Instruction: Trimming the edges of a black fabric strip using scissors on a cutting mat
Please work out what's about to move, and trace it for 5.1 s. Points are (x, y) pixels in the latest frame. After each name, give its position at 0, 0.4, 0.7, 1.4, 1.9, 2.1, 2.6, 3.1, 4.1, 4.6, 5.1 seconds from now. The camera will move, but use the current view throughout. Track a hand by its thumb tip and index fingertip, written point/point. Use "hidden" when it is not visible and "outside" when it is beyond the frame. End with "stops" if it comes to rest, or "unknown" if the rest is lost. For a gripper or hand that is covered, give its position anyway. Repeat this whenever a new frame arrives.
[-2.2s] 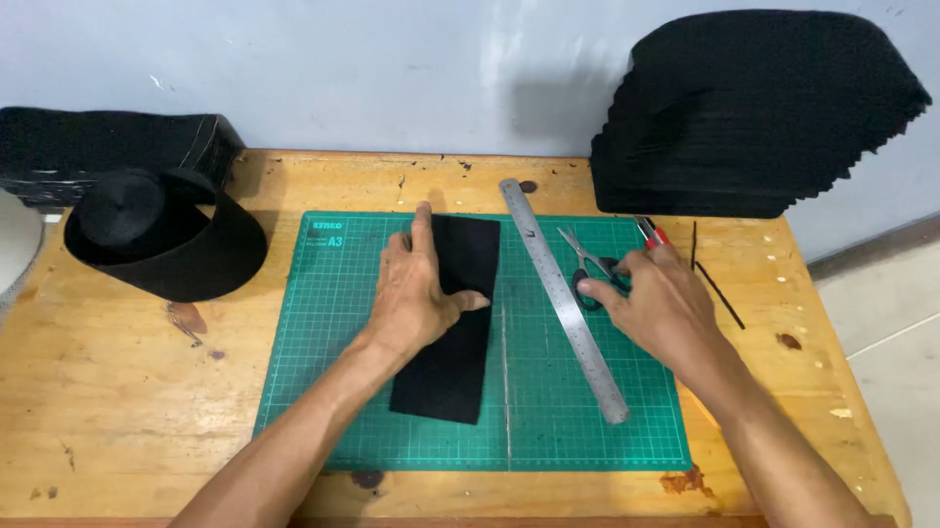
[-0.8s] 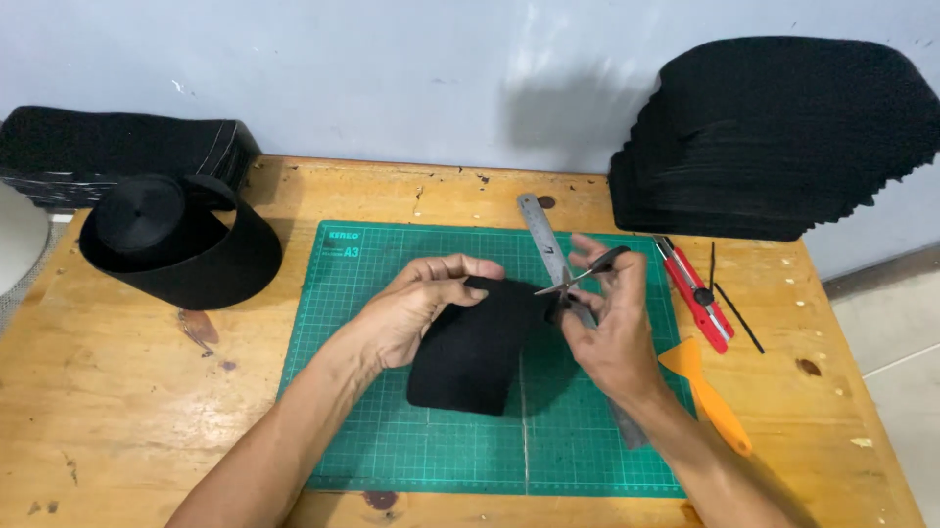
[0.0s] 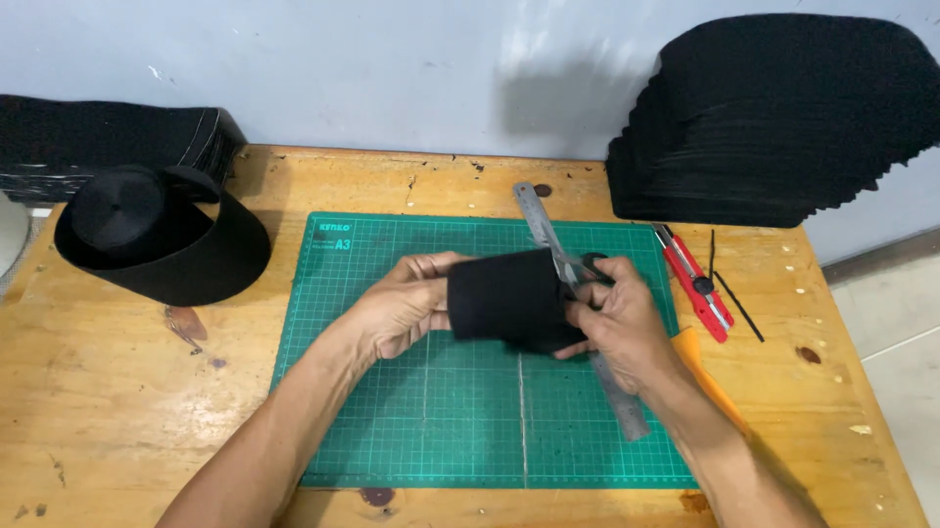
black fabric strip: (508, 298) (451, 284) (430, 359) (470, 277) (424, 358) (400, 365) (394, 346) (406, 364) (420, 359) (378, 323) (379, 328)
black-handled scissors: (574, 279) (528, 304) (587, 259) (601, 258) (541, 288) (531, 287) (532, 313) (551, 288) (540, 286) (518, 328) (512, 330)
left hand: (480, 292)/(484, 271) (466, 208)/(446, 230) (475, 280)/(469, 261) (509, 302)/(475, 235) (503, 312)/(490, 302) (492, 302)/(482, 300) (467, 264)/(439, 240) (488, 309)/(464, 272) (495, 308)/(499, 242) (440, 263)/(425, 192) (443, 268)/(435, 199)
right hand: (561, 306)/(584, 265) (526, 344)/(536, 309) (560, 291)/(588, 268) (568, 283)/(603, 266) (514, 322)/(544, 291) (513, 322)/(535, 294) (532, 338)/(532, 354) (531, 325)/(534, 302) (526, 316)/(533, 304) (519, 338)/(524, 364) (512, 342)/(520, 371)

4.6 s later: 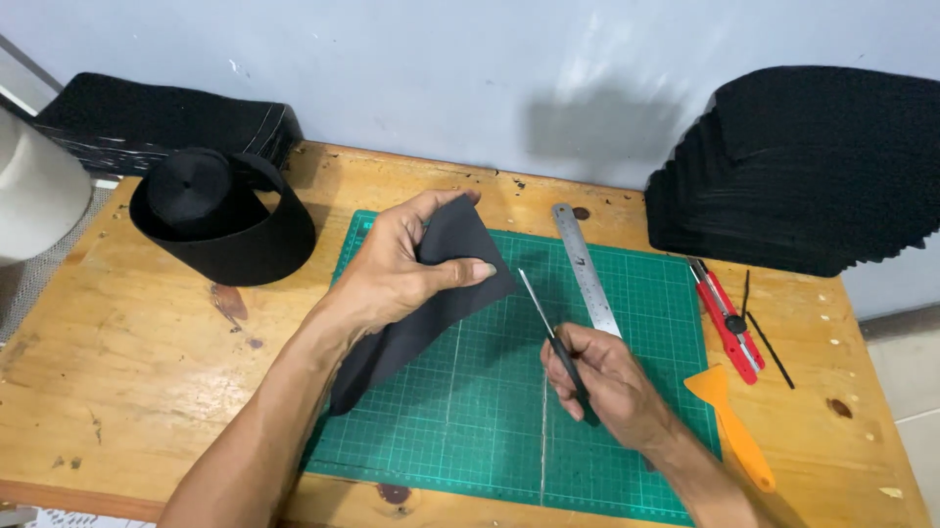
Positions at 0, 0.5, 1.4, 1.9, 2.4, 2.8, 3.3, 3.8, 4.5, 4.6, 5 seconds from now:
black fabric strip: (423, 320) (423, 325) (422, 326) (425, 335) (429, 344) (432, 348) (436, 356) (443, 367) (446, 373) (445, 372) (460, 384)
black-handled scissors: (555, 342) (548, 343) (550, 344) (551, 343) (550, 344) (550, 343) (550, 342) (554, 338) (558, 349) (566, 318) (578, 305)
left hand: (488, 269)/(479, 200) (491, 274)/(488, 207) (492, 277)/(488, 214) (500, 285)/(498, 224) (508, 297)/(504, 255) (511, 300)/(504, 259) (518, 311)/(512, 276) (529, 328)/(516, 301) (533, 340)/(517, 316) (531, 324)/(503, 308) (541, 344)/(524, 322)
right hand: (556, 351)/(557, 378) (547, 354)/(552, 384) (551, 356)/(553, 383) (549, 358)/(552, 385) (551, 358)/(555, 388) (548, 356)/(548, 381) (551, 354)/(555, 385) (553, 355)/(559, 384) (547, 349)/(548, 376) (556, 340)/(561, 363) (548, 334)/(583, 297)

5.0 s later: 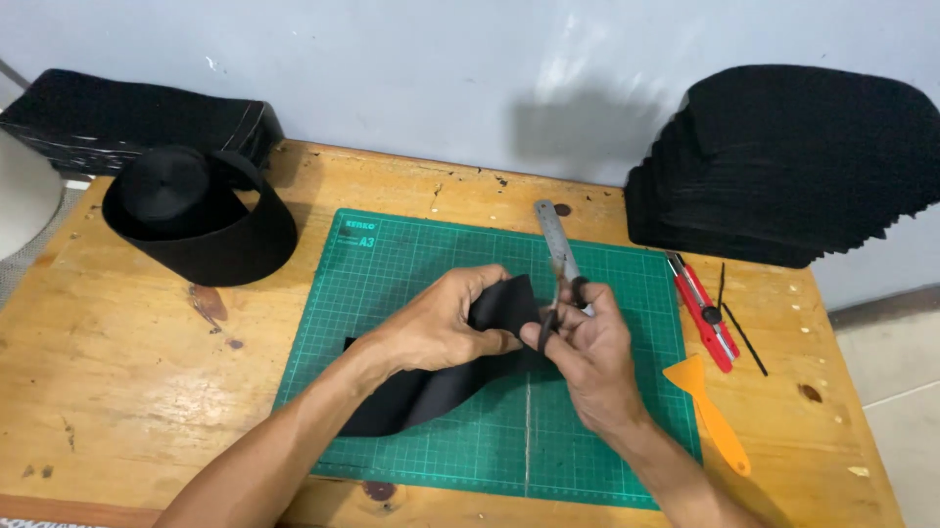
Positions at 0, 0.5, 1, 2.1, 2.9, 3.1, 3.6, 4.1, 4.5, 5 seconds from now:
black fabric strip: (444, 381) (454, 370) (485, 363) (517, 298) (453, 213) (456, 214) (486, 238) (529, 293) (530, 276) (533, 280)
black-handled scissors: (558, 301) (605, 280) (628, 267) (598, 276) (546, 323) (546, 322) (596, 291) (594, 288) (601, 281) (610, 275)
left hand: (522, 339)/(505, 318) (518, 309)/(509, 289) (527, 344)/(525, 313) (539, 324)/(535, 274) (475, 247)/(440, 166) (482, 252)/(450, 172) (503, 270)/(490, 204) (536, 320)/(538, 253) (489, 278)/(489, 222) (504, 296)/(502, 225)
right hand: (530, 330)/(563, 292) (570, 296)/(597, 284) (592, 285)/(618, 278) (567, 299)/(597, 286) (544, 350)/(547, 367) (544, 348)/(543, 365) (573, 312)/(565, 304) (561, 305)/(570, 293) (570, 303)/(584, 289) (583, 294)/(596, 285)

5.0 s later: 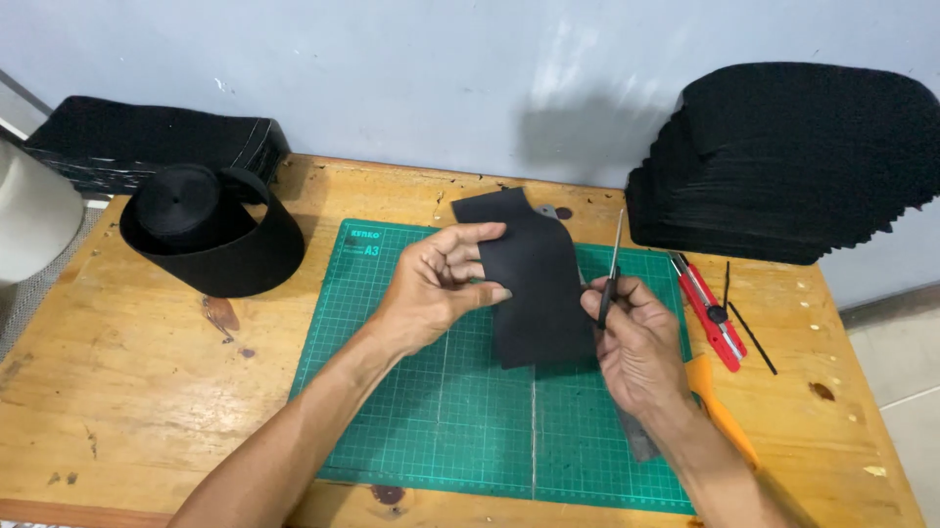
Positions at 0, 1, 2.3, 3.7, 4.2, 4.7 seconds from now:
black fabric strip: (535, 282) (496, 301) (458, 273) (467, 278) (474, 290) (485, 303)
black-handled scissors: (611, 276) (584, 297) (532, 338) (535, 334) (554, 322) (568, 307)
left hand: (506, 298)/(502, 228) (515, 314)/(505, 302) (487, 281)/(456, 261) (500, 298)/(458, 273) (512, 309)/(475, 282) (508, 294)/(476, 266)
right hand: (585, 295)/(598, 286) (558, 315)/(570, 302) (532, 357)/(532, 375) (536, 354)/(537, 380) (538, 343)/(536, 348) (541, 333)/(549, 321)

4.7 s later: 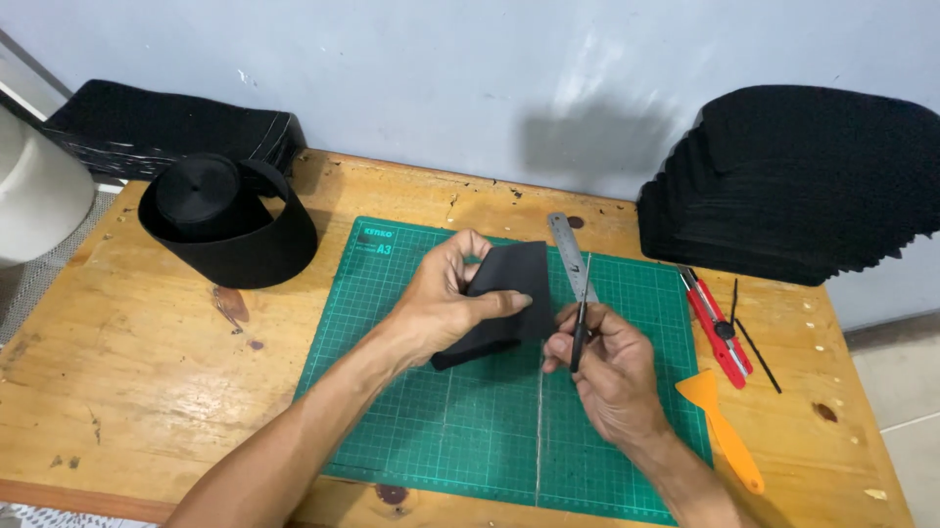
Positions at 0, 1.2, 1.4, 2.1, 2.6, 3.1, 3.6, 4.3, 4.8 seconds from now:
black fabric strip: (499, 308) (483, 306) (486, 307) (490, 315) (492, 316) (493, 317) (494, 319) (498, 328) (500, 330)
black-handled scissors: (582, 315) (555, 334) stops
left hand: (523, 300)/(493, 270) (510, 281)/(472, 257) (513, 283)/(472, 259) (519, 291)/(496, 267) (521, 283)/(486, 283) (523, 284)/(499, 277) (524, 286)/(500, 275) (528, 298)/(501, 287) (531, 300)/(503, 289)
right hand: (553, 340)/(562, 329) (551, 354)/(545, 371) (557, 366)/(564, 381) (550, 349)/(559, 374) (548, 350)/(551, 381) (550, 357)/(539, 369) (556, 358)/(543, 370) (546, 353)/(564, 376) (540, 355)/(561, 371)

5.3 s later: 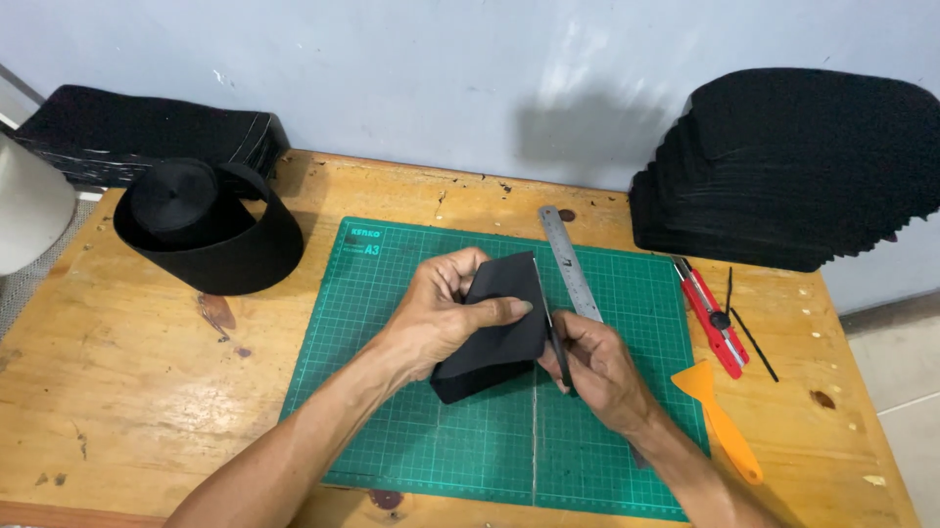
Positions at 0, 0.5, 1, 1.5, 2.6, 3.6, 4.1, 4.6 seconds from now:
black fabric strip: (492, 336) (494, 340) (496, 332) (504, 344) (458, 287) (472, 363) stops
black-handled scissors: (552, 326) (551, 319) (561, 311) (645, 276) (679, 274) (566, 324) (544, 339) (551, 333)
left hand: (524, 307)/(494, 296) (525, 312)/(506, 299) (527, 304)/(513, 290) (533, 319)/(525, 299) (450, 203)/(453, 204) (510, 268)/(504, 266) (507, 272)/(489, 265) (507, 272)/(491, 264)
right hand: (545, 344)/(550, 367) (542, 337)/(552, 360) (537, 337)/(560, 308) (607, 290)/(633, 280) (649, 288)/(664, 268) (554, 346)/(549, 346) (537, 356)/(540, 371) (548, 352)/(553, 372)

